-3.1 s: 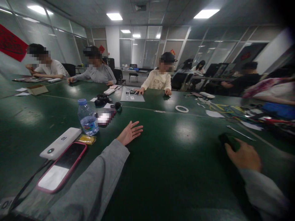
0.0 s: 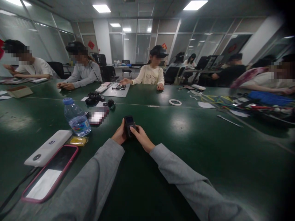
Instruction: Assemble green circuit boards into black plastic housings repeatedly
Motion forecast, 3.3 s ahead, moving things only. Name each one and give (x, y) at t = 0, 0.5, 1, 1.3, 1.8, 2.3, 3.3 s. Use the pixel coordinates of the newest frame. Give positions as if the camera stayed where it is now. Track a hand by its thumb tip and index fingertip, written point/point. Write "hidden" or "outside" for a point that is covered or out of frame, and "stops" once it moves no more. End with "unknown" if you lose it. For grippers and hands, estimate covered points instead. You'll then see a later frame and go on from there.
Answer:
green circuit board with small screen: (130, 123) (129, 123) (126, 126) (126, 125) stops
black plastic housing: (130, 125) (130, 125) (133, 125) (140, 122) (134, 123) (137, 124) (168, 122)
left hand: (124, 119)/(135, 123) (124, 119)/(132, 122) (123, 119)/(131, 121) stops
right hand: (131, 127)/(132, 126) (129, 131)/(136, 121) (134, 129)/(137, 118) (139, 125)/(143, 115) (135, 130)/(138, 117) (135, 129)/(140, 118) (170, 127)/(175, 120)

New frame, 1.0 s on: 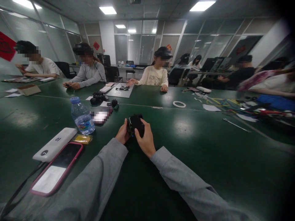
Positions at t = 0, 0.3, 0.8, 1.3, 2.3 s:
black plastic housing: (137, 125) (144, 123) (137, 124) (140, 124) (171, 124)
right hand: (138, 129)/(141, 119) (143, 126)/(148, 116) (139, 131)/(142, 118) (139, 129)/(144, 119) (174, 129)/(180, 122)

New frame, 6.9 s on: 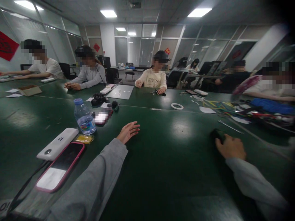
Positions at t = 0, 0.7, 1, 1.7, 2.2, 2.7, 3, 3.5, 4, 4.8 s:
green circuit board with small screen: hidden (142, 122) (139, 122) (139, 123) (140, 124) (140, 124) (139, 126) (140, 127) (137, 123) (132, 124)
black plastic housing: hidden (142, 122) (139, 123) (139, 123) (140, 124) (140, 124) (139, 126) (139, 126) (141, 123) (133, 124)
left hand: (134, 123)/(136, 122) (139, 124)/(135, 118) (141, 125)/(136, 118) (140, 127)/(134, 114) (140, 128)/(135, 115) (140, 126)/(136, 116) (137, 123)/(135, 119) (137, 123)/(135, 120) (135, 120)/(135, 119) (128, 118)/(136, 120)

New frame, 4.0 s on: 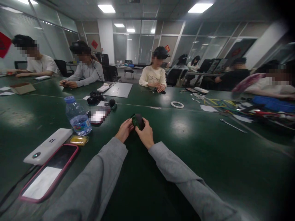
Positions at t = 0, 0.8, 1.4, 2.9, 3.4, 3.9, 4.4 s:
green circuit board with small screen: (135, 122) (129, 123) (125, 124) stops
black plastic housing: (138, 122) (131, 124) (133, 123) (204, 129) (210, 132) (133, 121) (132, 121)
left hand: (132, 119)/(133, 118) (125, 117)/(133, 119) (122, 117)/(131, 118) stops
right hand: (136, 127)/(142, 117) (129, 128)/(134, 118) (132, 127)/(135, 117) (213, 128)/(206, 125) (209, 135)/(216, 128) (132, 125)/(135, 115) (132, 124)/(137, 115)

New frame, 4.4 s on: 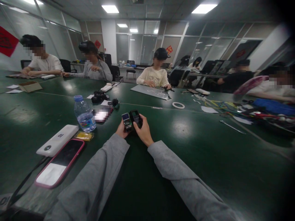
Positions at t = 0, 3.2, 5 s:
black plastic housing: (136, 119) (261, 156) (261, 156)
right hand: (136, 122)/(140, 114) (130, 129)/(129, 117) unknown

